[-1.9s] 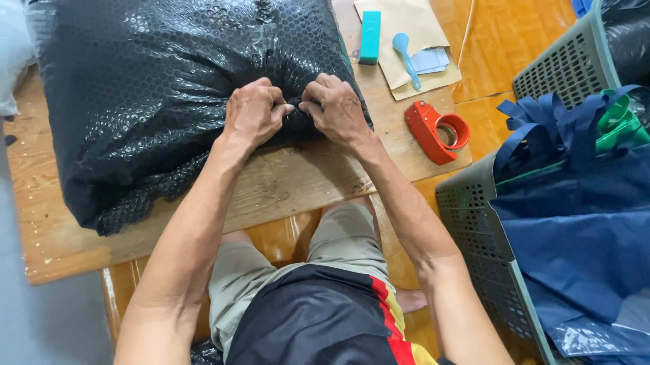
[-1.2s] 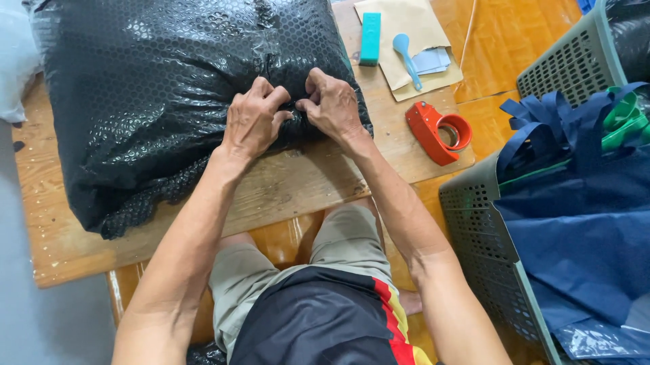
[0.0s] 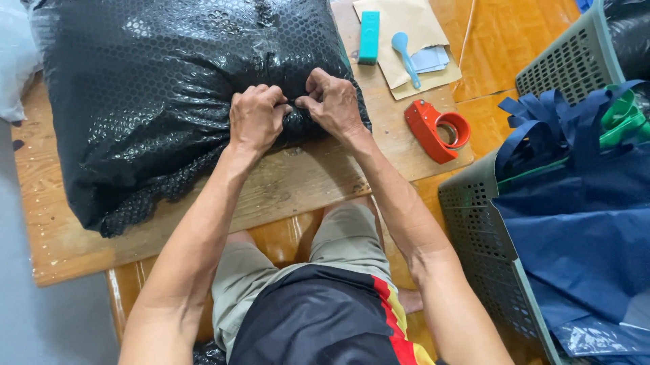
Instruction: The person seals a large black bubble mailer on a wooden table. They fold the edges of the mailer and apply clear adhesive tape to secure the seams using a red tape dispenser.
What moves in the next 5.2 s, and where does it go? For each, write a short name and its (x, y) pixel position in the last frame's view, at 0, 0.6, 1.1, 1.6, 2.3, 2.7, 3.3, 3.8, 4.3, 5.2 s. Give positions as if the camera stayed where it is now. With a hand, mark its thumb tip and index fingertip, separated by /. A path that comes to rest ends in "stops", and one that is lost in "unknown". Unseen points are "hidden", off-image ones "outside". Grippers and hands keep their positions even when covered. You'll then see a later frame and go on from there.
large black bubble mailer: (191, 89) (191, 92) (199, 98) (206, 100) (191, 97) stops
left hand: (288, 108)/(284, 104) (296, 105)/(282, 98) (296, 99)/(282, 95) (296, 100)/(282, 95) (291, 105)/(283, 95) (289, 105)/(284, 96) (289, 102)/(289, 95) (285, 98)/(288, 92) stops
right hand: (299, 100)/(307, 92) (310, 102)/(312, 96) (441, 148)/(437, 145) (421, 193)/(413, 194) (404, 169)/(407, 162) (299, 111)/(294, 102) (315, 98)/(312, 94) (303, 104)/(302, 97) (295, 103)/(299, 97) (289, 99)/(313, 85)

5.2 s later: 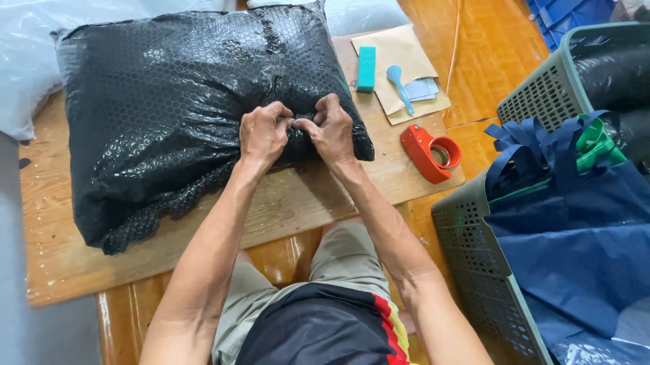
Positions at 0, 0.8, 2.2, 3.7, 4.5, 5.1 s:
left hand: (289, 118)/(292, 116) (291, 118)/(292, 117) (293, 120)/(295, 118) (259, 165)/(239, 141) (196, 173)/(200, 171) (209, 211)/(172, 184)
right hand: (295, 121)/(318, 109) (309, 113)/(323, 108) (309, 120)/(321, 109) (312, 122)/(322, 111) (240, 160)/(245, 155) (206, 212)/(208, 189)

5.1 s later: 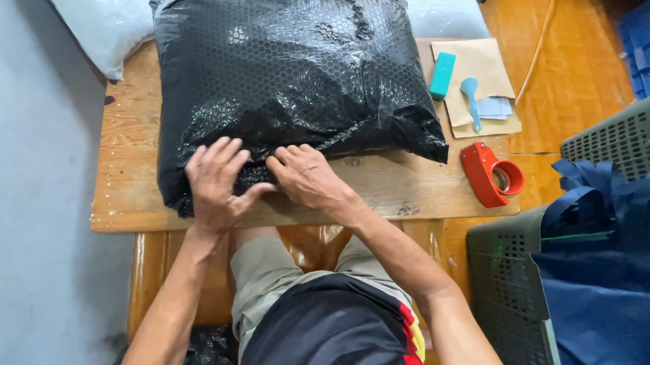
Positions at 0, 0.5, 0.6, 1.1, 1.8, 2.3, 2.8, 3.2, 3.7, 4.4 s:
left hand: (272, 184)/(247, 151) (204, 194)/(195, 195) (203, 193)/(191, 195) (206, 193)/(194, 196) (190, 170)/(178, 181) (192, 170)/(180, 179) (191, 172)/(179, 180) (204, 186)/(144, 175) (301, 147)/(289, 150) (288, 150)/(287, 146)
right hand: (266, 184)/(272, 163) (233, 192)/(232, 182) (237, 190)/(235, 186) (235, 216)/(230, 166) (260, 200)/(258, 177) (264, 174)/(263, 173) (257, 174)/(259, 161) (267, 178)/(267, 179) (243, 190)/(244, 190) (287, 181)/(285, 173)

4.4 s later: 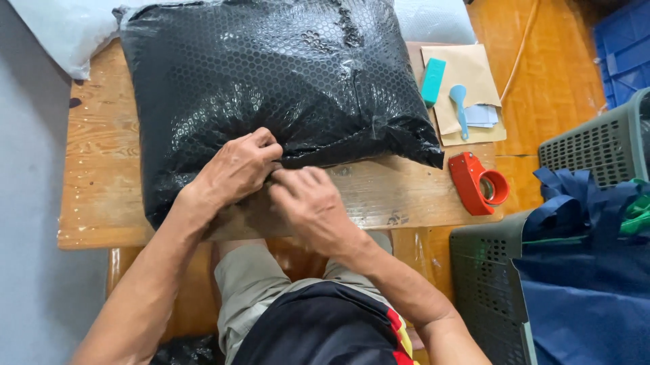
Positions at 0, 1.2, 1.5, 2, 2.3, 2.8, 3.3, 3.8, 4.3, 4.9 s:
large black bubble mailer: (269, 89) (267, 92) (270, 91) (267, 99) (269, 95) (277, 93) (267, 97) (272, 117) stops
red tape dispenser: (477, 184) (477, 184) (477, 184) (477, 184) (477, 184) (477, 184) (475, 180) (457, 202) (361, 265) (345, 271)
left hand: (275, 164)/(274, 160) (267, 158)/(265, 156) (265, 160)/(264, 158) (262, 162)/(267, 159) (264, 162)/(266, 160) (265, 161)/(267, 161) (271, 158)/(268, 155) (290, 167)/(275, 160) (305, 218)/(336, 216) (328, 234)/(320, 222)
right hand: (275, 200)/(273, 192) (282, 152)/(290, 146) (291, 156)/(299, 135) (444, 160)/(465, 153) (437, 160)/(447, 156) (426, 165)/(442, 157) (461, 180)/(491, 174) (445, 212)/(466, 219) (358, 280)/(365, 279) (337, 295)/(345, 289)

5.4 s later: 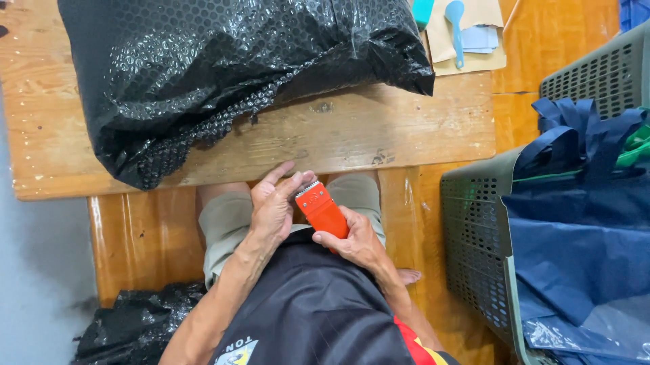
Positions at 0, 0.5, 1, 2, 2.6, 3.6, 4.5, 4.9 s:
red tape dispenser: (322, 211) (323, 210) (321, 211) (320, 211) (317, 211) (332, 209) (455, 124) (453, 130)
left hand: (301, 175)/(292, 163) (301, 177)/(291, 163) (298, 174)/(288, 160) (295, 172)/(284, 156) (293, 171)/(277, 150) (344, 205)/(351, 207) (258, 203)/(317, 141) (251, 218)/(311, 143)
right hand: (315, 235)/(328, 229) (316, 235)/(327, 226) (315, 236)/(328, 232) (314, 235)/(326, 226) (310, 234)/(324, 224) (327, 214)/(331, 220) (426, 127)/(459, 124) (355, 163)/(345, 152)

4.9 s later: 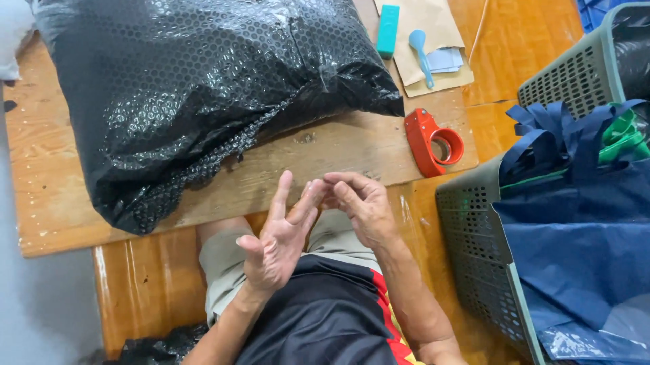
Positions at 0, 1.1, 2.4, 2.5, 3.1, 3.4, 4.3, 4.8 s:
large black bubble mailer: (203, 79) (203, 79) (196, 56) (194, 56) (193, 59) (193, 59) (175, 64) (169, 69)
short strip of clear tape: (317, 189) (294, 210) (253, 208) (248, 208) (216, 179) (196, 170) (175, 106) (185, 131)
left hand: (232, 248)/(289, 171) (319, 247)/(268, 181) (184, 147)/(182, 146) (183, 142)/(181, 148) (185, 142)/(179, 139) (188, 141)/(182, 136) (191, 145)/(186, 141) (185, 144)/(184, 143)
right hand: (335, 185)/(326, 176) (305, 208)/(307, 205) (255, 210)/(258, 201) (248, 208)/(251, 204) (225, 181)/(215, 151) (203, 173)/(188, 144) (192, 146)/(176, 97) (210, 156)/(186, 142)

